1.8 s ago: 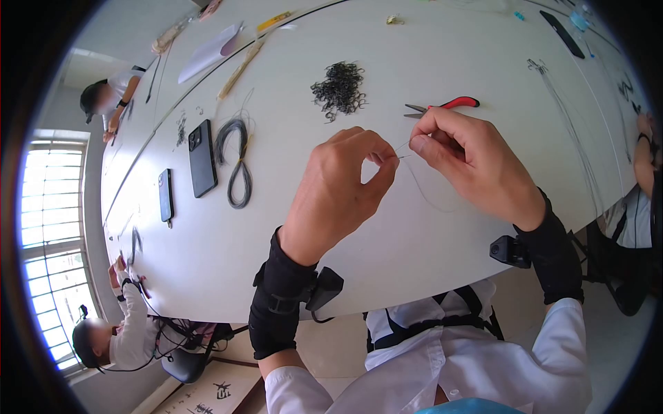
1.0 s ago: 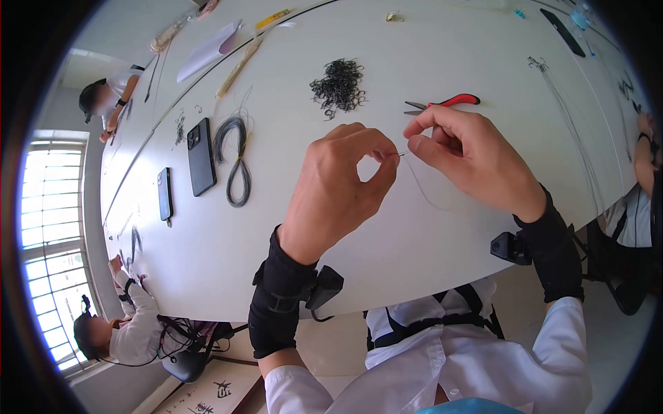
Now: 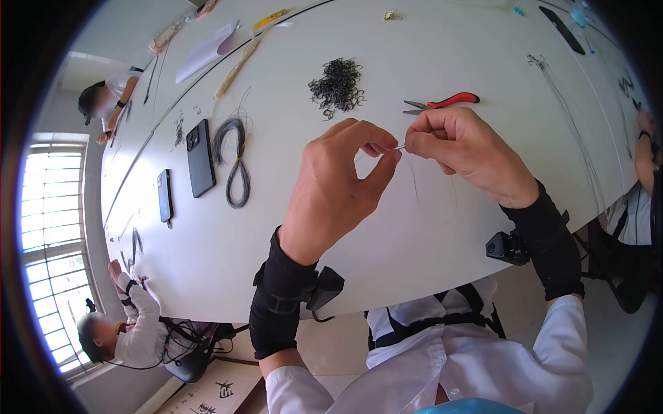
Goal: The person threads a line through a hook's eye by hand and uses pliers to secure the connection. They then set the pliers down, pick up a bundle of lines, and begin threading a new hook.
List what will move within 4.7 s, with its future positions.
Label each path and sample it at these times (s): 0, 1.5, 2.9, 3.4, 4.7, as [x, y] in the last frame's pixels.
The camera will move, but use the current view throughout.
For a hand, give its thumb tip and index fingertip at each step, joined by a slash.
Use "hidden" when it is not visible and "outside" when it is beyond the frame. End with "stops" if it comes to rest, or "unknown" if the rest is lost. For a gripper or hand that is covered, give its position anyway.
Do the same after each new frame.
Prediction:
small black fishing hook: [399, 148] [400, 150] [404, 148] [399, 132] [409, 141]
thin fishing line: [414, 182] [414, 187] [413, 165] [414, 164] [421, 153]
left hand: [391, 157]/[387, 144] [392, 158]/[390, 147] [391, 159]/[393, 148] [384, 143]/[385, 134] [396, 148]/[394, 141]
right hand: [408, 141]/[410, 153] [403, 148]/[405, 156] [411, 131]/[418, 132] [410, 133]/[411, 136] [411, 121]/[416, 123]

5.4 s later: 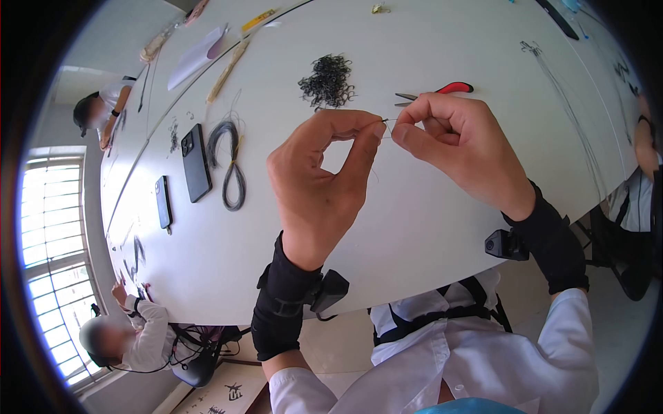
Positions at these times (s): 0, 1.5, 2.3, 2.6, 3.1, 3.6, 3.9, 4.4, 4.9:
small black fishing hook: [384, 121] [398, 133] [389, 123] [407, 137] [392, 126] [376, 115] [376, 114] [378, 115] [371, 110]
thin fishing line: [377, 166] [408, 143] [376, 175] [422, 148] [396, 142] [394, 153] [397, 154] [398, 154] [392, 156]
left hand: [367, 133]/[364, 123] [386, 140]/[381, 135] [377, 132]/[372, 127] [391, 145]/[386, 141] [381, 135]/[376, 128] [369, 124]/[360, 119] [370, 125]/[362, 118] [370, 126]/[363, 115] [364, 117]/[366, 117]
right hand: [400, 137]/[404, 138] [400, 118]/[405, 115] [403, 140]/[404, 132] [399, 117]/[408, 119] [405, 142]/[392, 115] [386, 130]/[376, 131] [387, 117]/[381, 123] [389, 110]/[386, 120] [386, 119]/[383, 128]

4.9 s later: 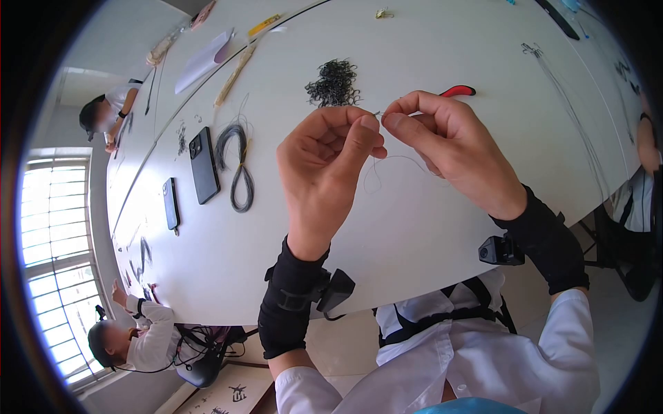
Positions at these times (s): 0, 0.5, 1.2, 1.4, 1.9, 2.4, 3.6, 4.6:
small black fishing hook: [376, 114] [380, 117] [388, 122] [403, 134] [396, 127] [409, 136] [393, 123] [381, 114]
thin fishing line: [397, 157] [393, 168] [394, 169] [411, 160] [398, 166] [422, 156] [395, 170] [438, 196]
left hand: [370, 121]/[371, 121] [372, 126]/[369, 122] [379, 132]/[374, 128] [391, 140]/[388, 135] [385, 136]/[380, 129] [396, 143]/[391, 137] [387, 132]/[380, 125] [368, 123]/[378, 122]
right hand: [391, 122]/[388, 131] [397, 130]/[397, 124] [404, 144]/[412, 139] [410, 124]/[414, 121] [413, 152]/[418, 148] [418, 127]/[422, 130] [405, 149]/[391, 111] [391, 120]/[394, 123]

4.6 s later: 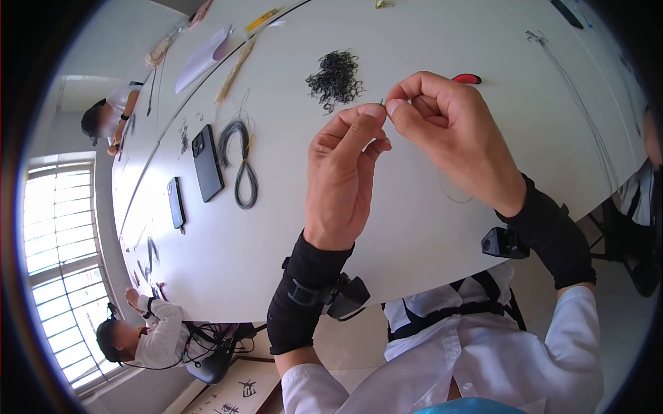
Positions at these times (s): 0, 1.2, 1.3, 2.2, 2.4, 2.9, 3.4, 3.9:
red and black pliers: [459, 79] [459, 79] [435, 98] [410, 96] [402, 109] [455, 75] [618, 74] [614, 94]
small black fishing hook: [383, 103] [369, 107] [368, 106] [363, 103] [365, 102] [365, 107] [346, 100] [336, 93]
thin fishing line: [445, 188] [386, 120] [419, 139] [400, 122] [388, 114] [386, 70] [457, 39] [464, 81]
left hand: [369, 114]/[380, 112] [349, 105]/[367, 111] [348, 104]/[366, 111] [346, 99]/[363, 107] [348, 100]/[364, 108] [351, 102]/[364, 114] [333, 98]/[344, 107] [324, 95]/[337, 97]
right hand: [393, 110]/[397, 113] [406, 134]/[411, 128] [429, 113]/[432, 93] [414, 112]/[427, 96] [405, 125]/[421, 105] [448, 86]/[462, 85] unknown

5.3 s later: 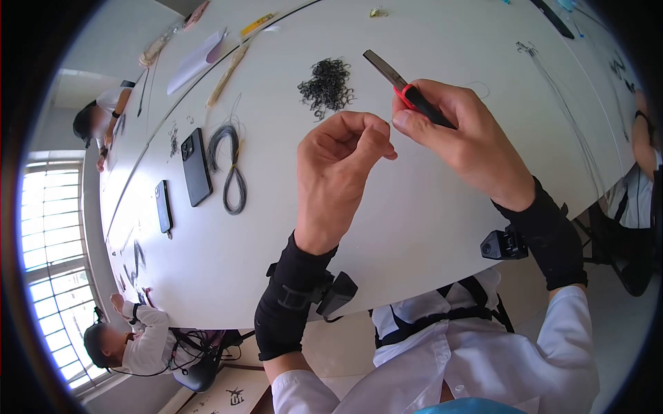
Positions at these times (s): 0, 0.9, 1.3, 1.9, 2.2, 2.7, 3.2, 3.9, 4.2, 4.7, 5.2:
red and black pliers: [406, 92] [410, 127] [403, 113] [427, 114] [428, 130] [438, 135] [422, 143] [420, 142] stops
small black fishing hook: [390, 125] [371, 114] [381, 117] [410, 131] [424, 158] [398, 129] [377, 114] [381, 117] stops
thin fishing line: [477, 85] [454, 94] [458, 93] [462, 92] [463, 94] [455, 95] [452, 96] [448, 96] stops
left hand: [379, 127]/[386, 130] [369, 115]/[366, 117] [361, 116]/[376, 114] [394, 139]/[400, 114] [401, 154]/[415, 141] [380, 140]/[383, 132] [361, 131]/[367, 122] [369, 133]/[370, 125] unknown
right hand: [399, 116]/[408, 127] [407, 129]/[414, 166] [401, 119]/[392, 141] [424, 123]/[416, 146] [432, 138]/[435, 167] [438, 128]/[444, 162] [426, 152]/[430, 173] [420, 153]/[426, 167] stops

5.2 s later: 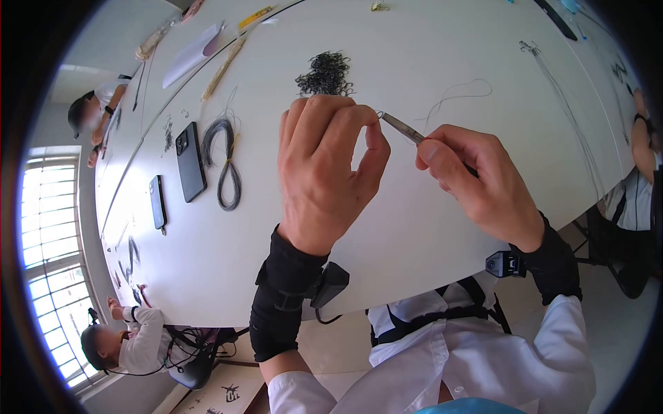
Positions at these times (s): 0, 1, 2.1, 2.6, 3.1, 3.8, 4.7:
red and black pliers: [422, 142] [445, 95] [445, 97] [446, 94] [458, 104] [448, 102] [439, 102]
small black fishing hook: [380, 115] [421, 132] [414, 126] [414, 126] [418, 129] [417, 127] [413, 130]
thin fishing line: [454, 94] [479, 83] [478, 83] [475, 82] [417, 99] [485, 79] [483, 83]
left hand: [366, 127]/[369, 119] [409, 141]/[403, 134] [402, 135]/[409, 130] [400, 131]/[407, 123] stops
right hand: [422, 149]/[431, 170] [434, 120]/[422, 115] [424, 124]/[417, 110] [428, 116]/[417, 106] [429, 126]/[439, 95] [427, 125]/[427, 106] [423, 124]/[416, 108]

